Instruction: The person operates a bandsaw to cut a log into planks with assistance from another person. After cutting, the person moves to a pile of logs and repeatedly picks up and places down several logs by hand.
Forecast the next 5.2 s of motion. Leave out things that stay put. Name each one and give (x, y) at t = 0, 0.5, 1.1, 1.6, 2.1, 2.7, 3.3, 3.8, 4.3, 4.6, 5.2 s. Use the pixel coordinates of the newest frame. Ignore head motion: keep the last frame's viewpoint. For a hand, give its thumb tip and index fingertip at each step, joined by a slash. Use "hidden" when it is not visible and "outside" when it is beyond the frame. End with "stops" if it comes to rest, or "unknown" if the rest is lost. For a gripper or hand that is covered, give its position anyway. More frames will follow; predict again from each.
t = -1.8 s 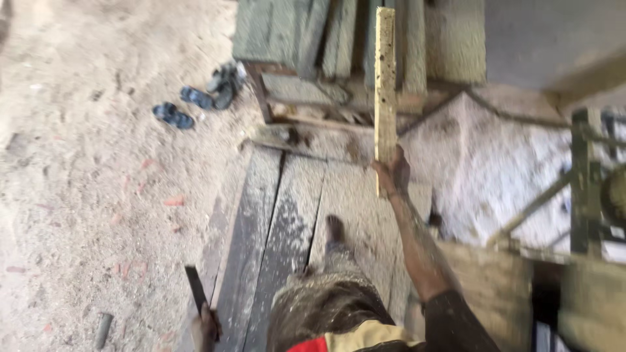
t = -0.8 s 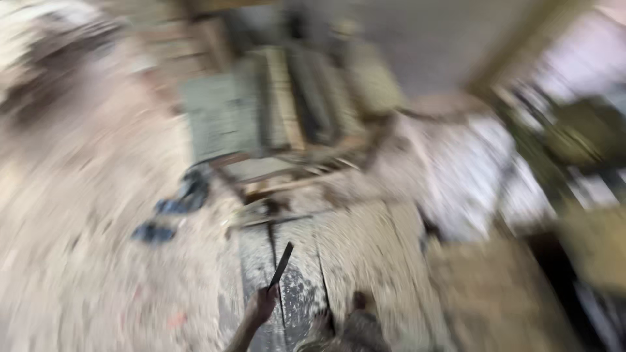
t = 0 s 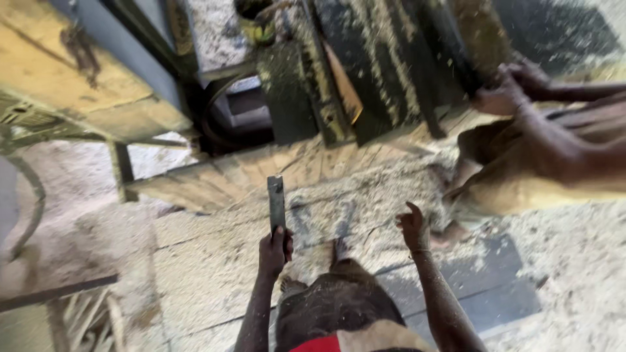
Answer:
short flat metal scraper bar: (277, 210) (240, 166) (276, 71) (353, 97) (419, 119) (415, 57) (387, 185) (283, 140) (234, 137) (235, 108) hidden
long dark wooden strip: hidden hidden (428, 53) (427, 78) (525, 52) (557, 34) (432, 68) (393, 50) (401, 57) stops
left hand: (279, 229)/(290, 237) (246, 170)/(264, 174) (283, 88)/(288, 92) (351, 2)/(348, 3) (405, 110)/(404, 114) (406, 76)/(404, 74) (368, 186)/(369, 187) (287, 151)/(295, 155) (240, 135)/(255, 137) (251, 106)/(260, 113) (271, 91)/(276, 95)
right hand: (402, 210)/(403, 196) (385, 104)/(388, 94) (417, 119)/(428, 101) (433, 154)/(431, 152) (489, 161)/(486, 158) (509, 147)/(514, 140) (451, 130)/(454, 125) (417, 104)/(416, 89) (403, 103)/(403, 89) (400, 104)/(404, 91) (392, 106)/(396, 94)

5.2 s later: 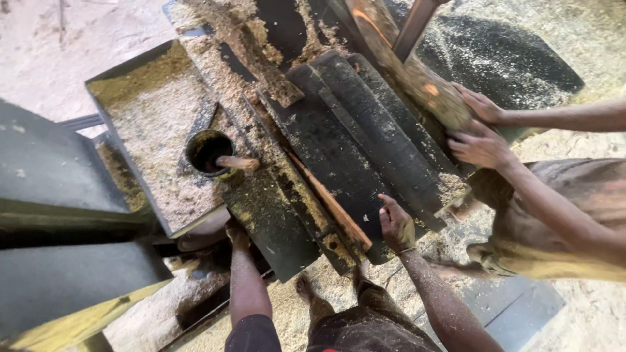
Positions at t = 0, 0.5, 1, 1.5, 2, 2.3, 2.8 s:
short flat metal scraper bar: hidden hidden hidden hidden (221, 234) (162, 220) hidden
left hand: (240, 206)/(246, 206) (226, 201)/(236, 194) (243, 200)/(247, 201) (247, 197)/(245, 204) (228, 227)/(238, 234) (191, 230)/(213, 238) outside
right hand: (383, 209)/(382, 194) (383, 208)/(381, 193) (383, 207)/(381, 193) (383, 207)/(381, 193) (382, 206)/(378, 193) (377, 202)/(373, 188) (375, 196)/(371, 181)

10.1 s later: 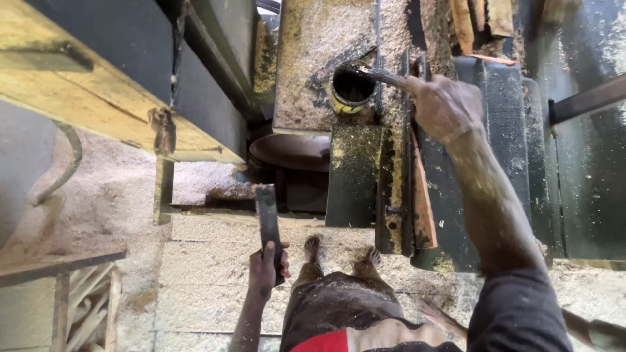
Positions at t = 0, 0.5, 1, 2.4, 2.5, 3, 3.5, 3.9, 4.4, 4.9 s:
short flat metal scraper bar: (269, 233) (294, 209) (344, 213) (345, 210) (346, 210) (341, 208) (329, 212) (335, 206) (332, 212) (312, 220)
wooden-handled oil swab: (391, 78) (400, 128) (559, 190) hidden hidden hidden hidden hidden outside hidden
left hand: (270, 241)/(286, 247) (298, 222)/(311, 229) (344, 226)/(353, 235) (344, 224)/(355, 231) (344, 224)/(354, 231) (339, 222)/(351, 230) (330, 227)/(343, 232) (333, 220)/(346, 226) (328, 226)/(343, 231) (311, 235)/(326, 240)
right hand: (418, 89)/(415, 84) (421, 175)/(416, 163) (565, 217)/(564, 212) outside outside outside outside outside outside outside

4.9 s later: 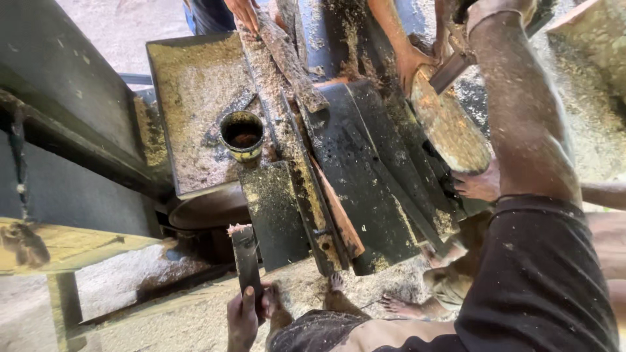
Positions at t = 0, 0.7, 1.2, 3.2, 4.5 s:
wooden-handled oil swab: hidden hidden (465, 24) (267, 152) (267, 152)
right hand: (474, 5)/(483, 18) (486, 1)/(491, 9) (482, 36)/(487, 33) (362, 230)/(368, 209) outside

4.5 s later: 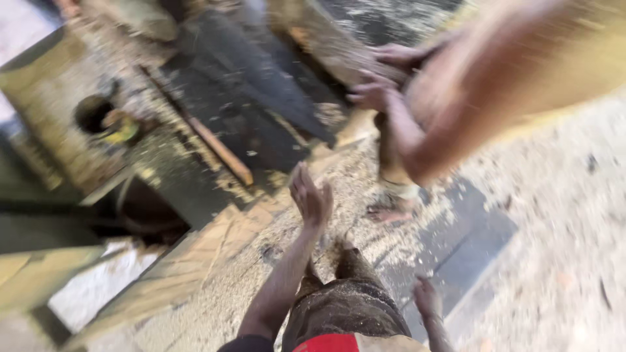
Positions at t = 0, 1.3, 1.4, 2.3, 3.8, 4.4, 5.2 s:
left hand: (325, 181)/(304, 165) (517, 190)/(503, 185) (528, 171)/(512, 167) (540, 35)/(526, 25) outside outside outside
right hand: (414, 283)/(416, 269) (594, 298)/(589, 296) (593, 292)/(588, 291) outside outside outside outside

